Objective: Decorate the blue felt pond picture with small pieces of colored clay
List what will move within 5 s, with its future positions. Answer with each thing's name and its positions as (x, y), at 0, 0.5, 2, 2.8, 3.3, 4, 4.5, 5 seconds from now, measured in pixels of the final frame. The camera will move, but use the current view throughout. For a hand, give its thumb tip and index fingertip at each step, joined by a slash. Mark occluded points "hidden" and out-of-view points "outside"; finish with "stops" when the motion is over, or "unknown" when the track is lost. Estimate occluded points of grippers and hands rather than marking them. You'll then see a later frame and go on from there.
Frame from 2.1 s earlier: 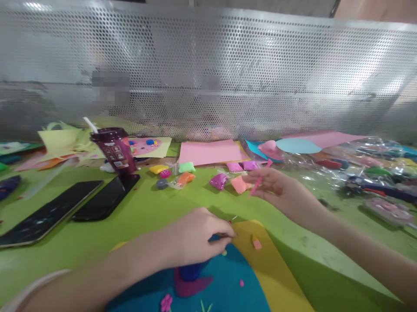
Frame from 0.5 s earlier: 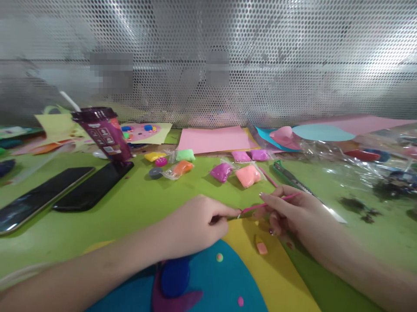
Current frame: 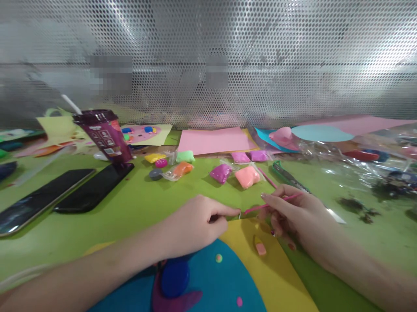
pink plastic sculpting tool: (267, 205) (272, 203) (263, 204) (261, 202) (264, 202) (268, 220) (265, 217) (263, 214)
tiny white clay strip: (239, 216) (239, 213) (236, 214) (237, 213) (242, 216) (259, 250) (257, 247) (255, 243)
left hand: (221, 220)/(240, 212) (219, 218)/(242, 211) (219, 219)/(239, 214) (219, 218)/(235, 208) (219, 215)/(237, 211) (221, 217)/(238, 216) (221, 219)/(237, 222) (221, 220)/(237, 222)
right hand: (259, 193)/(270, 209) (260, 190)/(273, 207) (251, 194)/(261, 207) (255, 191)/(262, 208) (259, 189)/(266, 213) (254, 200)/(274, 219) unknown

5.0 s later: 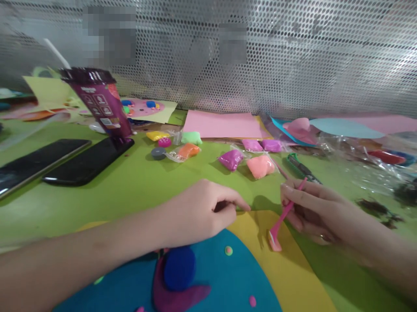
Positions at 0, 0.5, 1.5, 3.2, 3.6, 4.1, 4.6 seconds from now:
pink plastic sculpting tool: (287, 211) (282, 190) (285, 200) stops
green utility knife: (306, 173) (306, 173) (306, 173) hidden (359, 241) (361, 246) (363, 250)
tiny white clay strip: (271, 240) (252, 198) (253, 203) (248, 202) (248, 203) (250, 205) (253, 207)
left hand: (233, 210)/(250, 214) (227, 207)/(247, 199) (226, 207)/(250, 201) (226, 207)/(246, 201) (225, 207)/(246, 201) (226, 208)/(248, 202) (227, 210)/(251, 205)
right hand: (278, 187)/(291, 210) (277, 176)/(283, 192) unknown

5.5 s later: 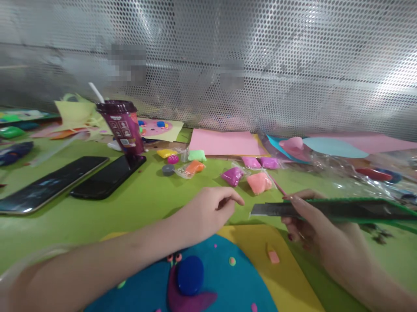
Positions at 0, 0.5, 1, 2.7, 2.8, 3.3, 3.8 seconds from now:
green utility knife: (339, 211) (340, 205) hidden (319, 258) (326, 254) (301, 240) (244, 212)
left hand: (234, 205)/(243, 208) (250, 220)/(252, 215) (253, 216)/(249, 217) unknown

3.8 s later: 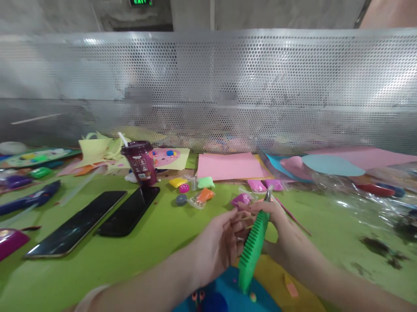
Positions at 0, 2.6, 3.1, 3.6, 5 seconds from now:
pink plastic sculpting tool: hidden (305, 246) (308, 211) (284, 233) (279, 238)
green utility knife: (255, 243) (331, 227) stops
right hand: (262, 235)/(249, 209) (320, 257)/(302, 247) (311, 219)/(308, 227) (288, 228)/(279, 233) (281, 230)/(278, 242)

